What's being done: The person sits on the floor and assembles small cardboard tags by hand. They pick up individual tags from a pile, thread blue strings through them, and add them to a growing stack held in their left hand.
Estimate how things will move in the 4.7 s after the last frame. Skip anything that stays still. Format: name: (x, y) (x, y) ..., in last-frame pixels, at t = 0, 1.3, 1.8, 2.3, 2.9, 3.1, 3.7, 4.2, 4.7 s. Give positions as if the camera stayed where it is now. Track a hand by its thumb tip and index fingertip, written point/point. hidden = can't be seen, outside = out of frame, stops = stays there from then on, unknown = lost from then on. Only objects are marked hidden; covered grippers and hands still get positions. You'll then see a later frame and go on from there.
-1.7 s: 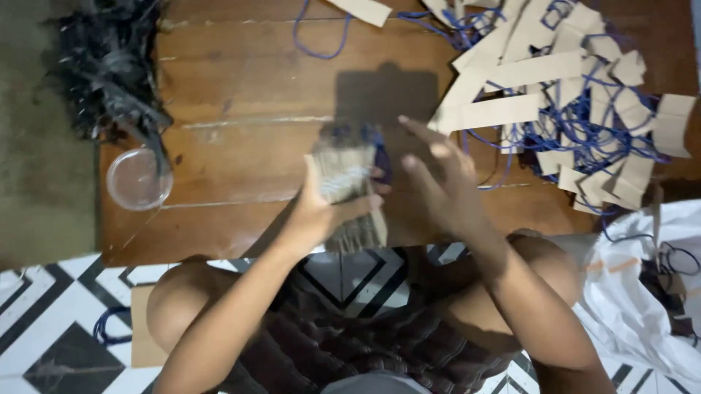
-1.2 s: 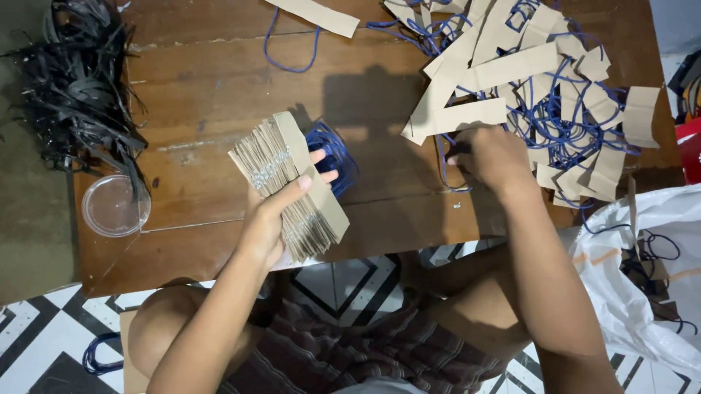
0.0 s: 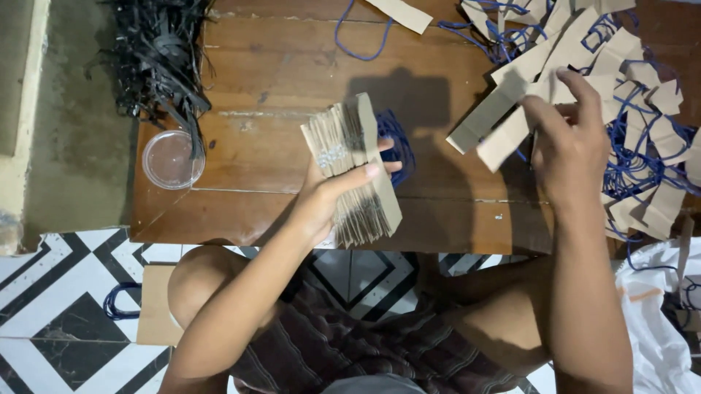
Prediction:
stack of cardboard tags with blue strings: (353, 170) (394, 190) (400, 200) (412, 213) (404, 196) (371, 182) (355, 176) (359, 178) (362, 178)
cardboard tag with blue string: (486, 114) (486, 114) (486, 114) (486, 114) (486, 114) (486, 114) (474, 121) (427, 159) (395, 172)
left hand: (375, 170)/(372, 127) (434, 222)/(401, 154) (428, 236)/(412, 159) (441, 251)/(425, 167) (442, 229)/(405, 145) (401, 196)/(377, 150) (385, 187)/(369, 144) (379, 185)/(356, 128) (392, 198)/(355, 134)
right hand: (541, 112)/(525, 99) (420, 201)/(443, 152) (411, 212)/(421, 174) (413, 208)/(420, 179) (421, 201)/(431, 140) (481, 143)/(487, 132) (471, 157)/(470, 126) (426, 189)/(428, 175) (415, 207)/(399, 182)

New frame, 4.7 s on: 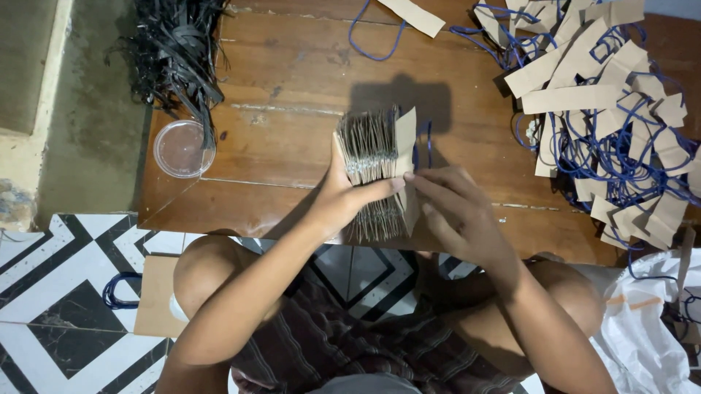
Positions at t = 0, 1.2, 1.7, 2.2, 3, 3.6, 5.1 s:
stack of cardboard tags with blue strings: (372, 173) (402, 212) (403, 230) (402, 247) (401, 241) (352, 158) (354, 156)
cardboard tag with blue string: (406, 167) (426, 217) hidden hidden hidden hidden hidden
left hand: (401, 193)/(367, 130) (422, 235)/(413, 153) (424, 274)/(422, 190) (413, 288)/(435, 213) (419, 279)/(435, 212) (381, 145)/(373, 122) (381, 151)/(375, 128)
right hand: (424, 203)/(410, 178) (425, 211)/(445, 166) (421, 234)/(422, 174) (422, 248)/(426, 226) (428, 239)/(421, 215) (366, 249)/(393, 194) (376, 232)/(400, 178)

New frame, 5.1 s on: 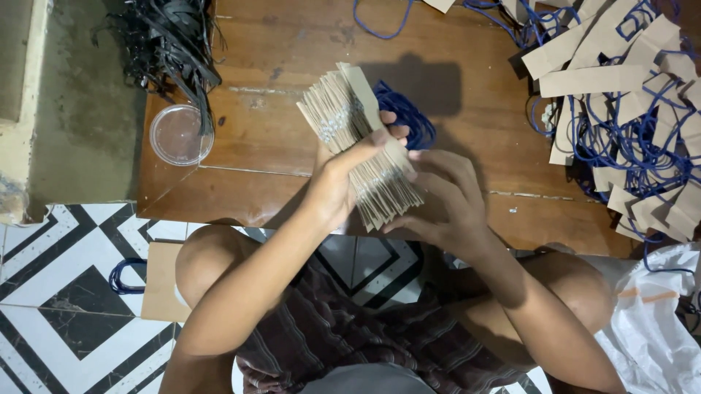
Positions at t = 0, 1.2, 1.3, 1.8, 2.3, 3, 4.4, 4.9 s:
stack of cardboard tags with blue strings: (359, 146) (422, 203) (424, 206) (428, 210) (426, 205) (417, 202) (364, 151) (377, 166)
cardboard tag with blue string: (592, 80) (592, 80) (592, 80) (592, 80) (592, 80) (592, 80) (587, 79) (499, 112)
left hand: (388, 141)/(381, 115) (440, 241)/(424, 132) (446, 248)/(428, 137) (448, 253)/(435, 141) (449, 247)/(435, 142) (442, 234)/(424, 139) (381, 147)/(381, 129) (403, 174)/(405, 139)
right hand: (382, 225)/(407, 169) (412, 213)/(432, 138) (405, 206)/(417, 153) (410, 198)/(420, 161) (409, 198)/(420, 156) (430, 186)/(435, 147) (565, 120)/(573, 111) (526, 149)/(509, 160)

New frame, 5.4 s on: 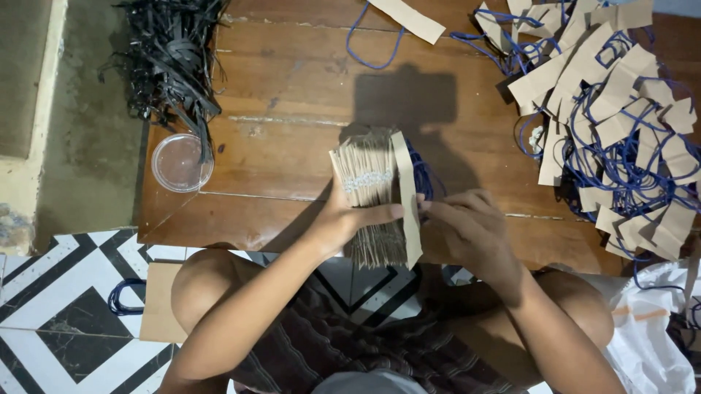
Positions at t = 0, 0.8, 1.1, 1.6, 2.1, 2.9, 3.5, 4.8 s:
stack of cardboard tags with blue strings: (372, 197) (380, 195) (365, 178) (367, 180) (359, 183) (356, 173) (358, 178) (410, 231)
cardboard tag with blue string: (407, 199) (405, 193) (390, 174) hidden hidden hidden hidden hidden
left hand: (412, 216)/(376, 152) (417, 220)/(375, 146) (402, 190)/(361, 140) (398, 192)/(357, 152) (377, 184)/(338, 139) (370, 165)/(338, 146) (381, 170)/(344, 139) (434, 262)/(410, 164)
right hand: (438, 208)/(423, 200) (406, 230)/(412, 190) (403, 226)/(405, 195) (409, 217)/(406, 195) (402, 230)/(400, 197) (377, 239)/(417, 192) (374, 245)/(397, 194) (399, 228)/(411, 177)

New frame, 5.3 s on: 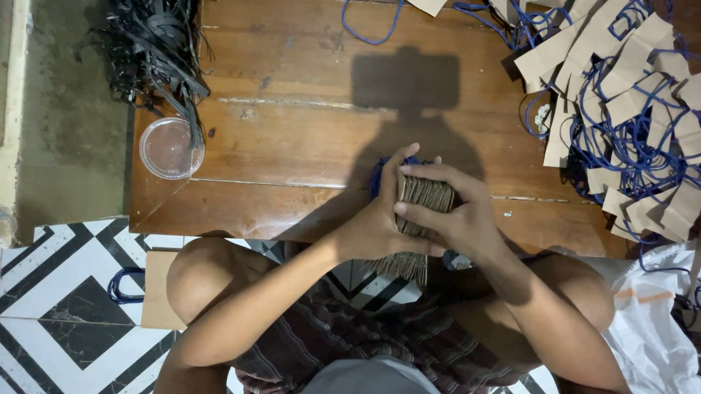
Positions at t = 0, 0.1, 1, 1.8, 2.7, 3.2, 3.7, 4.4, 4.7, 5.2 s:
stack of cardboard tags with blue strings: (416, 217) (418, 217) (355, 159) (360, 171) (356, 177) (374, 178) (366, 174) (367, 174) (371, 176) (398, 192)
cardboard tag with blue string: (560, 131) (560, 131) hidden (453, 130) (389, 173) (411, 172) (410, 164) (402, 167) (401, 172) hidden
left hand: (439, 256)/(415, 150) (442, 255)/(418, 150) (371, 158)/(371, 132) (380, 170)/(385, 162) (389, 172)/(395, 136) (415, 197)/(354, 115) (410, 190)/(356, 123) (418, 186)/(372, 115) (412, 186)/(366, 111) (432, 216)/(391, 133)
right hand: (394, 211)/(403, 171) (392, 210)/(404, 168) (503, 140)/(513, 113) (569, 137)/(564, 122) (465, 176)/(455, 186) (407, 231)/(421, 164) (412, 214)/(415, 163) (412, 220)/(405, 174) (404, 227)/(400, 180) (426, 200)/(455, 140)

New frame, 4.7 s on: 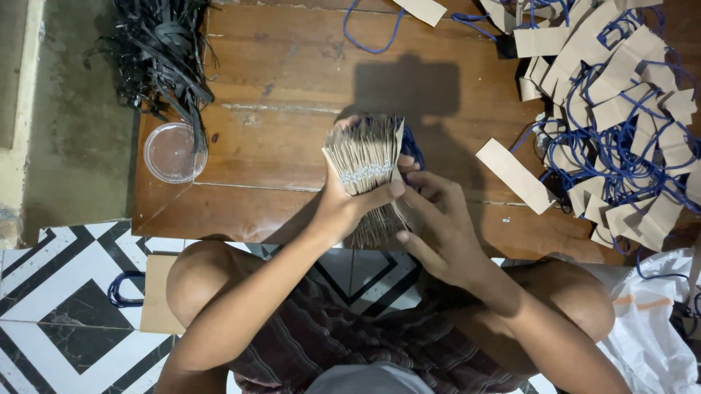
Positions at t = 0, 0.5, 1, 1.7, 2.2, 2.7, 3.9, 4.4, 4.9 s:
stack of cardboard tags with blue strings: (369, 181) (395, 196) (398, 207) (400, 208) (402, 210) (401, 210) (351, 170) (353, 168) (360, 168)
cardboard tag with blue string: (516, 175) (516, 175) (516, 175) (516, 175) (516, 175) (516, 175) (516, 175) (516, 175) (501, 174)
left hand: (409, 191)/(364, 117) (428, 220)/(388, 139) (428, 228)/(397, 143) (424, 227)/(400, 147) (429, 232)/(407, 152) (431, 235)/(408, 154) (390, 176)/(335, 124) (376, 170)/(342, 132) (388, 178)/(351, 129)
right hand: (401, 231)/(397, 185) (423, 204)/(451, 146) (418, 207)/(435, 151) (420, 208)/(436, 152) (422, 207)/(438, 150) (420, 207)/(432, 157) (396, 228)/(392, 193) (446, 193)/(457, 159) (491, 189)/(499, 148)

